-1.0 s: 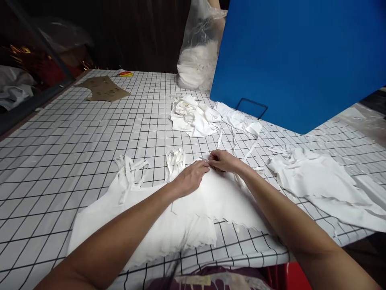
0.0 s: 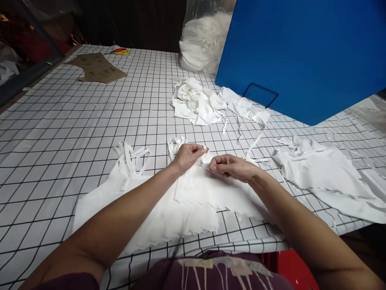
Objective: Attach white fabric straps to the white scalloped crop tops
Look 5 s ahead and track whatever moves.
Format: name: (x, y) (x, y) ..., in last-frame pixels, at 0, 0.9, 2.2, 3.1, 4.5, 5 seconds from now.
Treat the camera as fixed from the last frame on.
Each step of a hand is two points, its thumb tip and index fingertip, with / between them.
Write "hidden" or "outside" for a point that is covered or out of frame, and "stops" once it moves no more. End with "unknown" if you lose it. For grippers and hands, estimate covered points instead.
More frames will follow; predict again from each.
white scalloped crop top: (222, 192) (224, 184) (221, 187) (221, 187) (221, 179) (234, 157)
left hand: (209, 149)/(206, 153) (207, 147)/(202, 151) (207, 168)/(204, 165) (208, 164)/(205, 167) (186, 179)/(179, 179) (164, 129)/(161, 126)
right hand: (209, 165)/(214, 168) (254, 221)/(247, 225) (211, 154)/(210, 157) (209, 163)/(210, 163) (263, 194)/(276, 203) unknown

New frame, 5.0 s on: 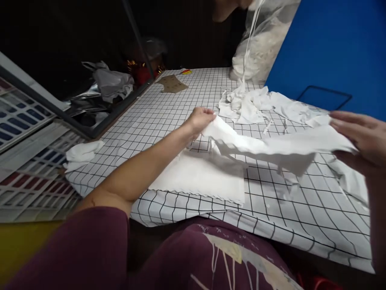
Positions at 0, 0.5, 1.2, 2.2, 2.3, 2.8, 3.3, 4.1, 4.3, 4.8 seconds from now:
white scalloped crop top: (271, 147) (201, 146) (193, 172) (199, 171) stops
white scalloped crop top: hidden hidden hidden (247, 106) (247, 106) (269, 130) (310, 188) (303, 152) (324, 134) (370, 119)
left hand: (214, 115)/(213, 113) (156, 138)/(160, 136) (153, 172)/(153, 168) (167, 141)/(164, 142) (182, 135)/(179, 137) (228, 133)/(227, 137) (281, 154)/(282, 151) (282, 119)/(274, 119) (289, 96)/(279, 98) (306, 85)/(309, 85)

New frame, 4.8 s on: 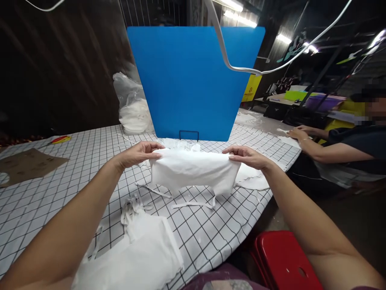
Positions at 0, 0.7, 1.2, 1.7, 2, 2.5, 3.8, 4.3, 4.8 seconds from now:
white scalloped crop top: (193, 171) (177, 166) (208, 158) (225, 161) (232, 160) (224, 157) (185, 130) (193, 187) (194, 190)
left hand: (162, 157)/(166, 152) (143, 148)/(144, 149) (169, 158)/(165, 158) unknown
right hand: (230, 157)/(222, 153) (212, 157)/(215, 157) (214, 148)/(211, 147) (235, 142)/(233, 142) (230, 144)/(229, 147) (242, 136)/(242, 139) (223, 129)/(222, 124) (230, 211)/(222, 204) (231, 202)/(231, 203)

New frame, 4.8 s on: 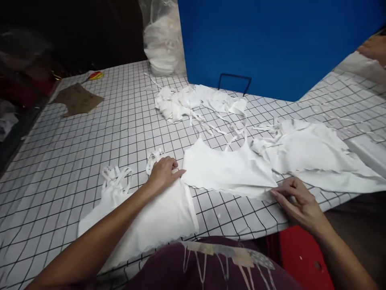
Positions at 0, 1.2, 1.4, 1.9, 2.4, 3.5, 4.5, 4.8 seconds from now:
white scalloped crop top: (228, 171) (223, 168) (220, 168) (221, 167) (223, 170) (219, 167) (219, 165) (223, 167)
left hand: (183, 168)/(176, 170) (182, 161)/(175, 167) (180, 165)/(175, 166) (186, 176)/(182, 180) (190, 172)/(188, 175) (254, 165)/(259, 151) (253, 163)/(260, 151) (253, 158)/(262, 137)
right hand: (273, 193)/(271, 193) (273, 197)/(271, 193) (269, 196)/(270, 195) (269, 195)/(269, 196) (278, 177)/(275, 177) (280, 175)/(267, 171) (293, 168)/(285, 168) (289, 134)/(286, 133)

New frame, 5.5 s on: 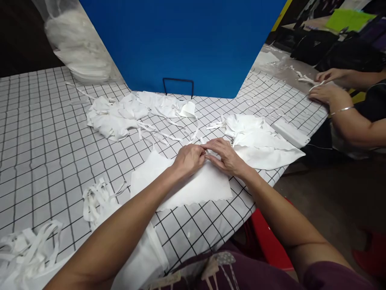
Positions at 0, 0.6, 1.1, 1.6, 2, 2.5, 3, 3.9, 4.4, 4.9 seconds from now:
left hand: (204, 156)/(203, 163) (197, 169)/(194, 170) (199, 168)/(196, 171) (199, 169)/(195, 172) (200, 168)/(195, 171) (200, 169)/(196, 172) (199, 172)/(197, 160) (166, 177)/(170, 162) (165, 176)/(170, 161) (165, 176)/(168, 166)
right hand: (207, 156)/(201, 149) (207, 158)/(207, 159) (199, 166)/(200, 169) (199, 165)/(200, 168) (200, 166)/(200, 168) (202, 164)/(203, 169) (205, 132)/(202, 134) (153, 145)/(153, 145) (167, 163)/(172, 161) (156, 164)/(170, 159)

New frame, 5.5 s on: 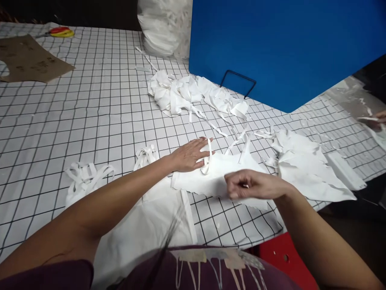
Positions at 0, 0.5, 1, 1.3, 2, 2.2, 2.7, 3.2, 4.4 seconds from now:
white scalloped crop top: (218, 175) (218, 178) (220, 176) (221, 176) (220, 176) (219, 177) (218, 176) (218, 175) (229, 180)
left hand: (204, 163)/(213, 155) (206, 163)/(212, 158) (207, 161)/(211, 153) (218, 160)/(218, 155) (205, 159)/(203, 155) (204, 160)/(201, 159) (206, 159)/(203, 161) (206, 160)/(201, 161) (188, 176)/(180, 169)
right hand: (233, 195)/(235, 196) (214, 164)/(219, 170) (234, 152)/(227, 156) (215, 145)/(216, 153) (212, 150)/(211, 152) (210, 153)/(211, 153) (210, 158)/(211, 156) (211, 147)/(210, 140) (262, 185)/(270, 193)

